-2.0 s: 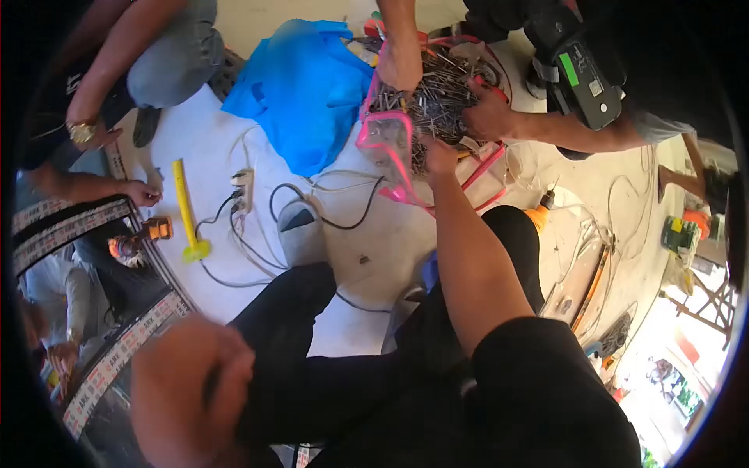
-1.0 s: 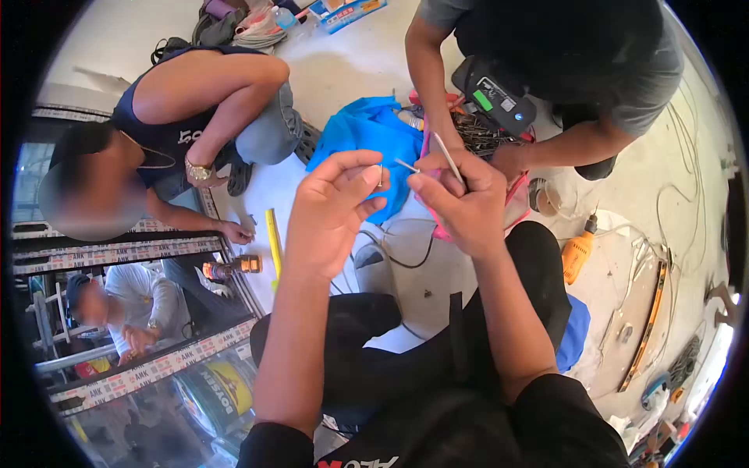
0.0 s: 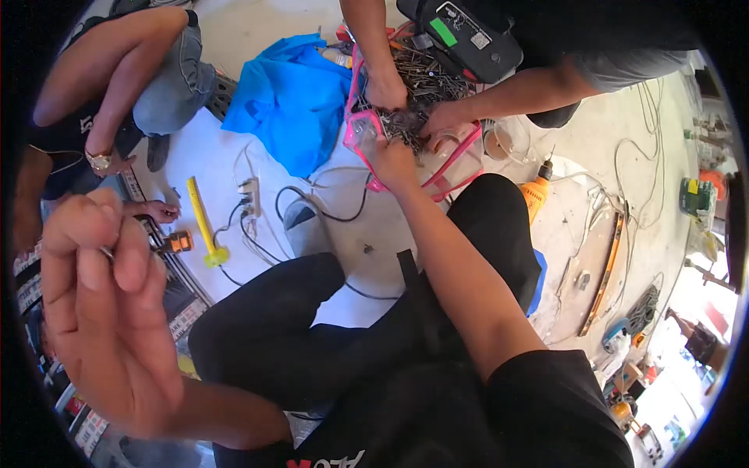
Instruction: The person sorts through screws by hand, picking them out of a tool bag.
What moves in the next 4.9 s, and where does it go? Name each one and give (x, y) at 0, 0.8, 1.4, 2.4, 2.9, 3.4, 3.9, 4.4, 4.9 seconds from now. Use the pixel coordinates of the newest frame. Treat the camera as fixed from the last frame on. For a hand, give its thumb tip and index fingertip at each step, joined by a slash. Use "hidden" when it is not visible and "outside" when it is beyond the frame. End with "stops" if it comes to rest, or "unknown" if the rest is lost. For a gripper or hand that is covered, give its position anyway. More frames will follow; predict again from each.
long metal driver bit: hidden hidden hidden (366, 90) (282, 146) (291, 150) hidden hidden hidden
small bunch of screws: (108, 252) hidden hidden (206, 226) (221, 215) (244, 216) hidden hidden hidden
small silver screw: hidden hidden hidden (349, 115) (238, 196) (251, 219) hidden hidden hidden
left hand: (91, 255)/(99, 209) (238, 322)/(245, 308) (243, 306)/(254, 294) (187, 232)/(191, 217) (220, 232)/(218, 186) (227, 227)/(237, 197) (266, 305)/(267, 287) (260, 303)/(261, 291) (243, 298)/(244, 287)
right hand: (377, 139)/(387, 149) (407, 128)/(412, 130) (404, 121)/(406, 124) (357, 122)/(358, 123) (258, 199)/(250, 207) (274, 196)/(270, 218) (418, 159)/(428, 161) (417, 128)/(417, 120) (412, 127)/(416, 117)

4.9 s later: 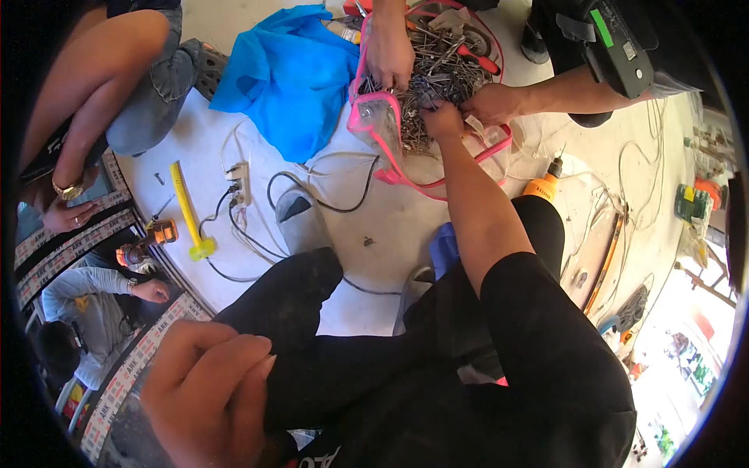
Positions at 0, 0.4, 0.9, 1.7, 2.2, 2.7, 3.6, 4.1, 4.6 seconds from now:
left hand: (254, 357)/(255, 346) (257, 357)/(258, 346) (256, 360)/(255, 350) (266, 356)/(265, 346) (263, 361)/(262, 351) (266, 358)/(265, 350) (250, 356)/(267, 335) (348, 107)/(391, 81) (341, 165)/(363, 138)
right hand: (424, 113)/(427, 102) (414, 108)/(417, 97) (411, 104)/(415, 92) (405, 120)/(397, 100) (404, 121)/(409, 97) (410, 108)/(418, 82) (422, 101)/(423, 100) (422, 114)/(426, 109) (428, 118)/(430, 118)

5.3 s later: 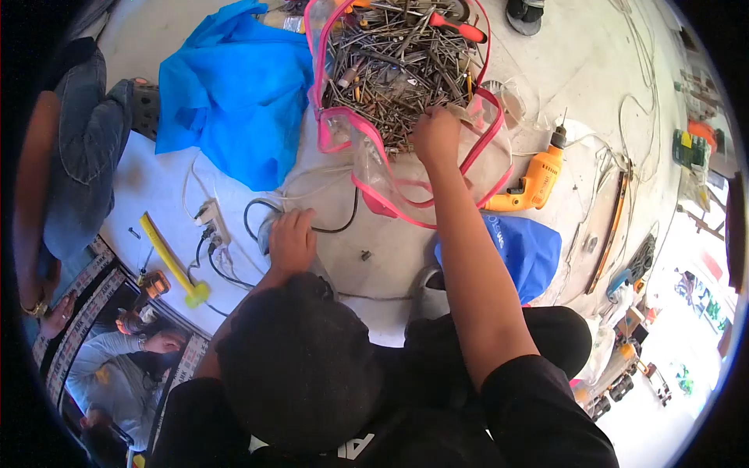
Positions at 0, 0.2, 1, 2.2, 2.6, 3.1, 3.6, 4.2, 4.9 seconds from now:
long metal driver bit: hidden hidden hidden hidden (409, 88) hidden hidden (404, 73) (311, 120)
small silver screw: hidden hidden hidden hidden hidden hidden hidden (388, 89) (298, 148)
left hand: (311, 231)/(311, 212) (310, 231)/(311, 213) (311, 231)/(311, 215) (312, 230)/(312, 217) (312, 230)/(313, 217) (311, 230)/(313, 218) (311, 230)/(313, 216) (306, 167)/(305, 159) (284, 156)/(288, 136)
right hand: (423, 120)/(423, 121) (403, 125)/(401, 120) (407, 114)/(405, 104) (409, 134)/(401, 131) (405, 103)/(404, 98) (419, 89)/(425, 83) (390, 103)/(395, 92) (396, 92)/(389, 90) (301, 157)/(298, 145)

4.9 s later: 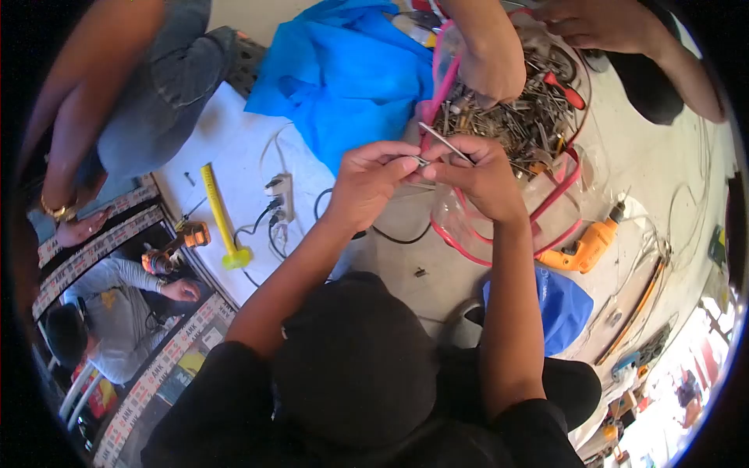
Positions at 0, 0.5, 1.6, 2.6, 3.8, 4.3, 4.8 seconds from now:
long metal driver bit: (446, 143) (478, 146) (540, 139) hidden hidden hidden hidden
left hand: (405, 164)/(414, 147) (273, 176)/(273, 171) (326, 226)/(318, 210) (351, 253)/(352, 237) outside/(306, 394) outside/(361, 442) outside/(339, 440)
right hand: (427, 173)/(426, 161) (466, 166)/(466, 163) (512, 164)/(509, 166) (533, 201)/(538, 196) (518, 148)/(518, 146) (501, 155)/(504, 147) (485, 131)/(491, 127)

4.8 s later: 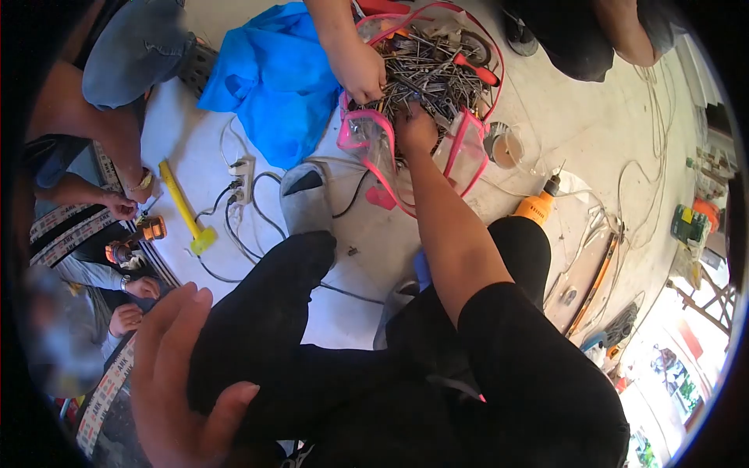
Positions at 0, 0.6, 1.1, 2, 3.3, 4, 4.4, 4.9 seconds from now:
left hand: (243, 381)/(202, 300) (261, 396)/(202, 298) (245, 383)/(213, 304) (269, 392)/(235, 297) (218, 395)/(196, 333) (213, 396)/(196, 329) (212, 398)/(199, 337) (261, 413)/(232, 334)
right hand: (401, 113)/(409, 110) (407, 111)/(413, 105) (401, 116)/(405, 106) (404, 135)/(422, 128) (236, 149)/(242, 136) (196, 159)/(202, 148) (186, 181)/(193, 170) (268, 161)/(278, 154)

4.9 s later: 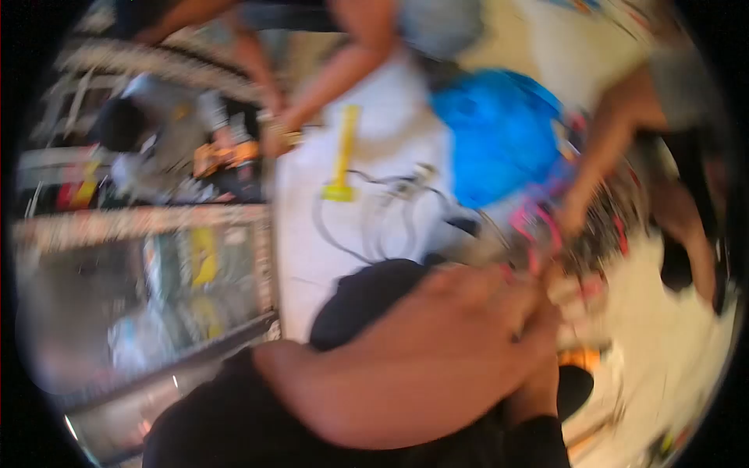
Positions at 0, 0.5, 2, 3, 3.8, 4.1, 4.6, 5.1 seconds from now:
left hand: (494, 376)/(544, 318) (556, 388)/(603, 332) (561, 371)/(592, 320) (552, 363)/(578, 312) (532, 382)/(572, 317) (548, 370)/(584, 322) (543, 367)/(582, 312) (570, 310)/(595, 277)
right hand: (453, 186)/(460, 187) (531, 260)/(532, 263) (552, 246)/(559, 242) (557, 241)/(559, 241) (565, 239)/(569, 236) (562, 238)/(565, 237) (603, 232)/(591, 230) (562, 276)/(537, 261)

